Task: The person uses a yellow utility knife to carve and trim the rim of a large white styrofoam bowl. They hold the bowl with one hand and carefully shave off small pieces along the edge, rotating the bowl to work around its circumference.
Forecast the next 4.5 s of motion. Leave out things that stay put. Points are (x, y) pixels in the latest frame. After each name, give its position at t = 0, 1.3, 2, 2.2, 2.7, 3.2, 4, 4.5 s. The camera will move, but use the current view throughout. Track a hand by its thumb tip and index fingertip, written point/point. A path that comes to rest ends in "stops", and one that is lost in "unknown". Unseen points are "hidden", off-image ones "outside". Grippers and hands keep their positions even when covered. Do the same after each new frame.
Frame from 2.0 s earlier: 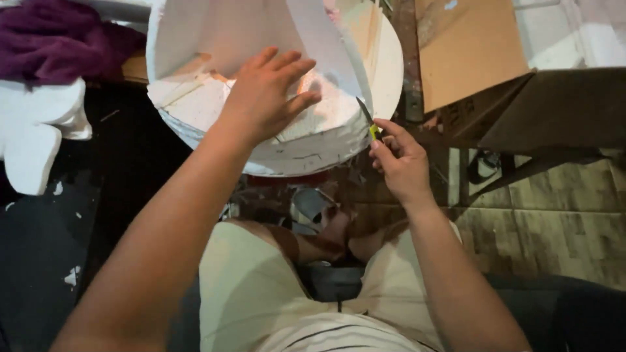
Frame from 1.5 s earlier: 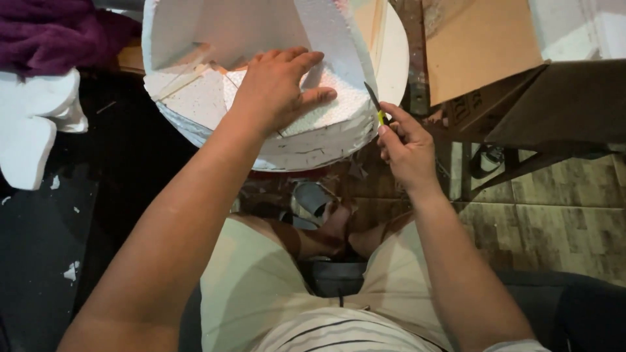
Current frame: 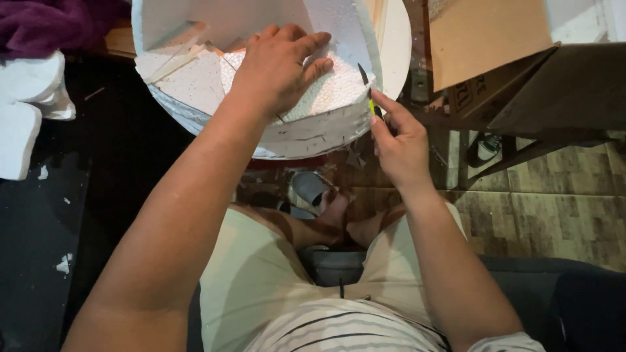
yellow utility knife: (372, 104) (367, 120) (363, 132) (360, 122) (353, 123) (349, 129) (351, 140) (346, 133)
large white styrofoam bowl: (256, 61) (259, 65) (259, 66) (261, 65) (262, 66) (264, 67) (268, 69) (267, 73)
left hand: (330, 61)/(326, 34) (334, 62)/(329, 35) (333, 63)/(329, 35) (335, 62)/(330, 35) (334, 63)/(331, 35) (330, 58)/(329, 33) (324, 55)/(310, 49) (322, 55)/(306, 52)
right hand: (372, 117)/(372, 91) (367, 135)/(371, 110) (363, 144)/(366, 121) (360, 135)/(363, 112) (353, 136)/(356, 113) (349, 141)/(351, 119) (354, 137)/(353, 153) (349, 132)/(349, 148)

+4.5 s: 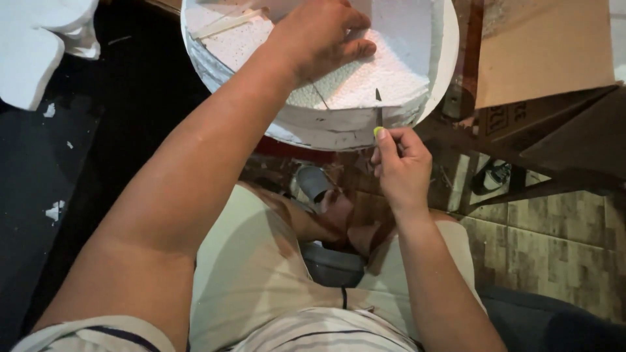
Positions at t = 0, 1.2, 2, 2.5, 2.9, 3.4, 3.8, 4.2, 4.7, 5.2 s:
yellow utility knife: (379, 131) (371, 132) (360, 121) (352, 126) (351, 127) (352, 123) (357, 133) (346, 125) (410, 154) (427, 162)
large white styrofoam bowl: (309, 54) (315, 57) (317, 56) (319, 56) (322, 53) (326, 51) (331, 50) (330, 51) (332, 48) (341, 35)
left hand: (371, 46)/(355, 40) (374, 48)/(355, 44) (374, 47)/(355, 45) (376, 50)/(368, 31) (380, 46)/(367, 34) (382, 45)/(353, 44) (374, 45)/(354, 39) (375, 48)/(356, 40) (379, 45)/(378, 18) (416, 160)/(437, 124)
right hand: (382, 130)/(378, 146) (375, 132)/(372, 148) (362, 120)/(362, 139) (355, 126)/(354, 142) (354, 129)/(353, 147) (354, 126)/(352, 142) (359, 136)/(358, 150) (351, 129)/(349, 143) (413, 157)/(407, 160) (440, 158)/(435, 156)

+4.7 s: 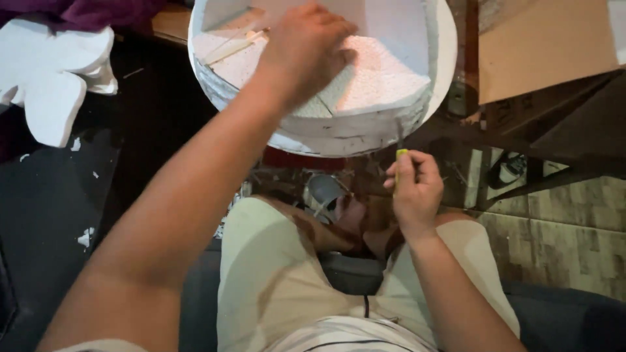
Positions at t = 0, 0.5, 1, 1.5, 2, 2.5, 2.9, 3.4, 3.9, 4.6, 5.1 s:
yellow utility knife: (402, 154) (422, 159) (373, 160) (372, 162) (394, 159) (369, 154) (350, 137) (342, 138) (334, 127) (333, 133) (334, 141)
large white styrofoam bowl: (313, 62) (320, 49) stops
translucent white pen: (233, 48) (233, 48) (233, 48) (257, 32) (391, 49) (403, 45) stops
left hand: (359, 53)/(355, 28) (407, 159)/(422, 122) (247, 95)/(231, 82) (254, 40)/(236, 44) (381, 33)/(385, 61) (276, 66)/(256, 43) (288, 115)/(289, 85) stops
right hand: (405, 156)/(401, 160) (435, 155)/(430, 153) (380, 161)/(376, 154) (377, 166)/(371, 158) (399, 164)/(397, 155) (374, 159)/(367, 149) (353, 149)/(353, 127) (343, 150)/(342, 129) (336, 142)/(337, 119) (339, 148)/(337, 126) (339, 154)/(340, 139)

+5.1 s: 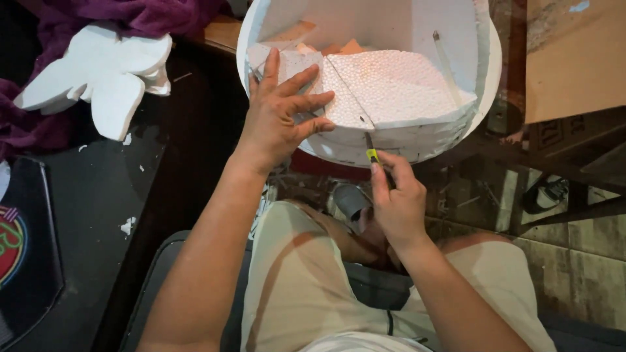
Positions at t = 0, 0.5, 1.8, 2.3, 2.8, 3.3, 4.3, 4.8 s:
yellow utility knife: (373, 155) (362, 142) (356, 145) (350, 146) (341, 142) (339, 145) (318, 174) (373, 182)
left hand: (329, 125)/(331, 97) (331, 125)/(331, 97) (347, 131)/(319, 55) (349, 129)/(293, 44) (349, 128)/(294, 46) (348, 128)/(324, 60) (352, 130)/(341, 82) (347, 92)/(340, 85)
right hand: (377, 169)/(378, 154) (366, 155)/(367, 145) (361, 158)/(360, 149) (354, 159)/(353, 153) (341, 151)/(342, 147) (344, 159)/(344, 156) (336, 193)/(337, 182) (380, 193)/(378, 184)

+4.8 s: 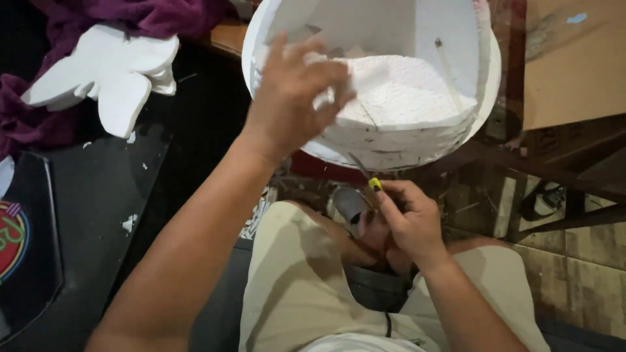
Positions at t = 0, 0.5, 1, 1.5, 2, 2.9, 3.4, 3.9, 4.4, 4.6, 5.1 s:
yellow utility knife: (375, 184) (394, 178) (379, 159) (424, 134) (425, 159) (332, 64) (267, 29) (258, 43) (258, 47) (261, 48) (263, 51)
large white styrofoam bowl: (372, 70) (372, 70) (372, 70) (364, 75) (359, 71) (367, 58) (365, 58) (364, 62) stops
right hand: (382, 195)/(380, 186) (400, 192)/(399, 181) (383, 173)/(383, 155) (426, 148)/(435, 128) (430, 169)/(433, 154) (345, 74)/(337, 55) (277, 32)/(273, 27) (279, 41)/(267, 42) (278, 47)/(270, 45) (281, 47)/(269, 45) (298, 48)/(289, 47)

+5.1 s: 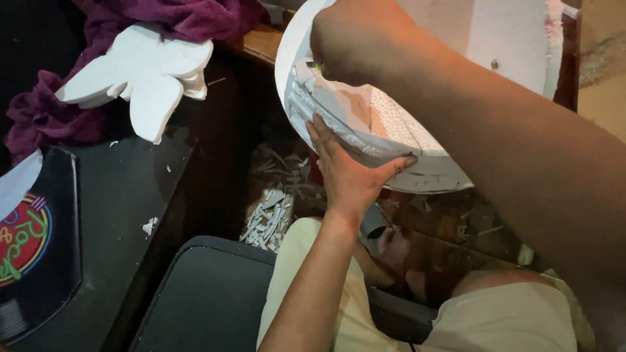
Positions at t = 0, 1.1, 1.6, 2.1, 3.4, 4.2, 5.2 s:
left hand: (410, 158)/(312, 118) (409, 154)/(313, 114) (406, 154)/(313, 113) (412, 157)/(311, 114) (305, 52)/(305, 73) (310, 65)/(305, 67) (296, 58)/(290, 63)
right hand: (353, 64)/(347, 64) (358, 65)/(347, 67) (351, 67)/(343, 73) (355, 69)/(343, 69) (348, 66)/(351, 79) (351, 69)/(354, 71) (340, 74)/(329, 73)

